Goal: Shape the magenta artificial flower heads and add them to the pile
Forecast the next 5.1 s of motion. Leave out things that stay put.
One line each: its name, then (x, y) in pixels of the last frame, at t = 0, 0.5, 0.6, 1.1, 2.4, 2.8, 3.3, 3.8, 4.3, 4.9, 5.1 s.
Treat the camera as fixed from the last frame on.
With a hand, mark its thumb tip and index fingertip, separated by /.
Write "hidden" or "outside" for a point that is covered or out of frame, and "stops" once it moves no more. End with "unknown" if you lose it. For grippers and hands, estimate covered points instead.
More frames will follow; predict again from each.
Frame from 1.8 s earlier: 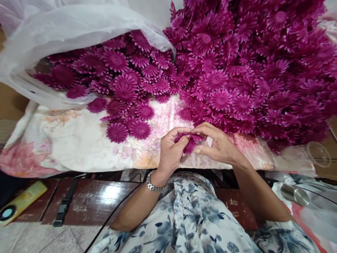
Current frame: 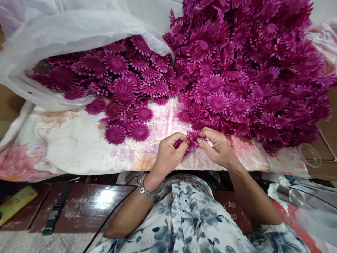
magenta artificial flower head: (191, 141) (194, 141) (194, 139) (182, 137) (188, 134) (186, 141) (186, 139) (185, 136) stops
left hand: (187, 142)/(189, 145) (190, 144)/(192, 147) (191, 142)/(193, 143) (184, 131)/(179, 123) (189, 135)/(189, 127) (188, 137)/(189, 129) (187, 137)/(186, 128) (183, 134)/(183, 125) (189, 140)/(189, 129) (182, 134)/(181, 127) (183, 134)/(182, 128)
right hand: (198, 140)/(198, 144) (194, 143)/(193, 140) (202, 132)/(197, 133) (230, 100)/(227, 94) (195, 128)/(195, 126) (189, 139)/(187, 136) (194, 133)/(191, 136) (203, 117)/(201, 114) (189, 136)/(187, 141) (291, 49)/(288, 42) (321, 110)/(308, 107)

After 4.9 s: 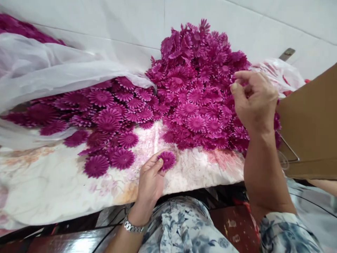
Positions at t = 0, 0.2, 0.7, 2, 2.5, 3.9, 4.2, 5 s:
left hand: (166, 157)/(165, 150) (168, 158)/(167, 150) (170, 158)/(169, 152) (165, 160)/(163, 152) (164, 162)/(165, 152) (167, 158)/(166, 149) (168, 159)/(168, 150) (172, 161)/(171, 152)
right hand: (233, 88)/(231, 83) (265, 127)/(259, 124) (266, 163)/(270, 160) (224, 162)/(221, 161) (170, 163)/(167, 163) (208, 122)/(201, 117) (216, 118)/(206, 116) (172, 158)/(173, 160)

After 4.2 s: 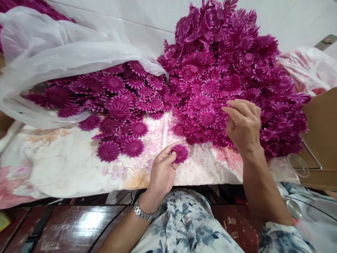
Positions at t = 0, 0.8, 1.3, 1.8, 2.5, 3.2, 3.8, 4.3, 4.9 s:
left hand: (178, 151)/(179, 142) (183, 154)/(182, 144) (180, 156)/(179, 157) (184, 158)/(181, 160) (181, 154)/(177, 154) (181, 155)/(181, 149) (175, 153)/(173, 148) (183, 153)/(183, 147) (174, 153)/(173, 147)
right hand: (235, 113)/(224, 110) (183, 151)/(183, 153) (184, 154)/(186, 155) (188, 150)/(195, 162) (219, 122)/(225, 121) (178, 157)/(181, 156) (223, 117)/(219, 115) (183, 153)/(182, 156) (216, 116)/(212, 111)

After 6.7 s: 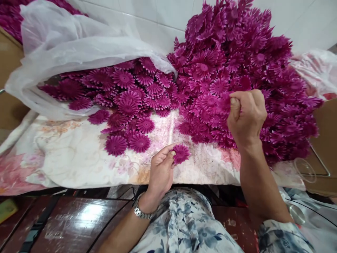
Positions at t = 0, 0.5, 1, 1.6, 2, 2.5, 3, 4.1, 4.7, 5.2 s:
magenta artificial flower head: (180, 153) (184, 154) (185, 153) (184, 156) (185, 155) (189, 156) (189, 156) (180, 157) (183, 155) (186, 159)
left hand: (179, 150)/(178, 145) (186, 150)/(186, 145) (184, 153)/(182, 145) (180, 155)/(180, 146) (184, 155)/(183, 149) (185, 157)/(187, 153) (187, 157)/(187, 153) (181, 157)/(183, 155) (184, 153)/(184, 157) (187, 157)/(189, 155)
right hand: (226, 106)/(222, 108) (187, 151)/(185, 150) (187, 153)/(183, 149) (185, 158)/(186, 153) (190, 154)/(190, 153) (189, 157)/(191, 156) (191, 152)/(197, 164) (198, 144)/(196, 152) (189, 157)/(188, 154) (190, 153)/(201, 163)

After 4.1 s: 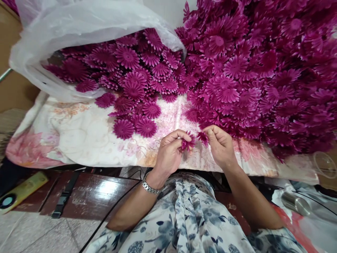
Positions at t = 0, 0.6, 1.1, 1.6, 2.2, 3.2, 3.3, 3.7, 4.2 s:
magenta artificial flower head: (187, 143) (190, 141) (193, 145) (179, 139) (185, 143) (183, 144) (184, 141) (194, 136) (245, 92)
left hand: (188, 142)/(191, 140) (191, 139)/(191, 143) (194, 143)/(197, 141) (184, 136)/(181, 139) (188, 140)/(185, 142) (187, 139)/(182, 139) (186, 139)/(182, 140) (190, 135)/(190, 129) (214, 110)/(210, 99)
right hand: (207, 130)/(204, 138) (197, 143)/(196, 140) (198, 139)/(208, 149) (210, 140)/(210, 143) (202, 142)/(203, 146) (201, 142)/(200, 144) (202, 139)/(200, 140) (191, 143)/(191, 130) (256, 84)/(245, 83)

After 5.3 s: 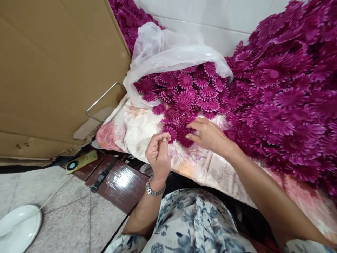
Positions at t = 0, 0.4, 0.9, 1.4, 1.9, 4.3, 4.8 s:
magenta artificial flower head: (186, 137) (186, 137) (176, 116) (193, 123) (204, 132) hidden hidden
left hand: (166, 140)/(171, 138) (165, 141)/(166, 135) (163, 140)/(166, 136) (186, 141)/(186, 129) (191, 143)/(191, 135) unknown
right hand: (191, 132)/(189, 129) (186, 131)/(184, 126) (184, 115)/(185, 120) (200, 120)/(204, 126) (215, 134)/(214, 139) (228, 135)/(228, 112) (224, 138)/(222, 116)

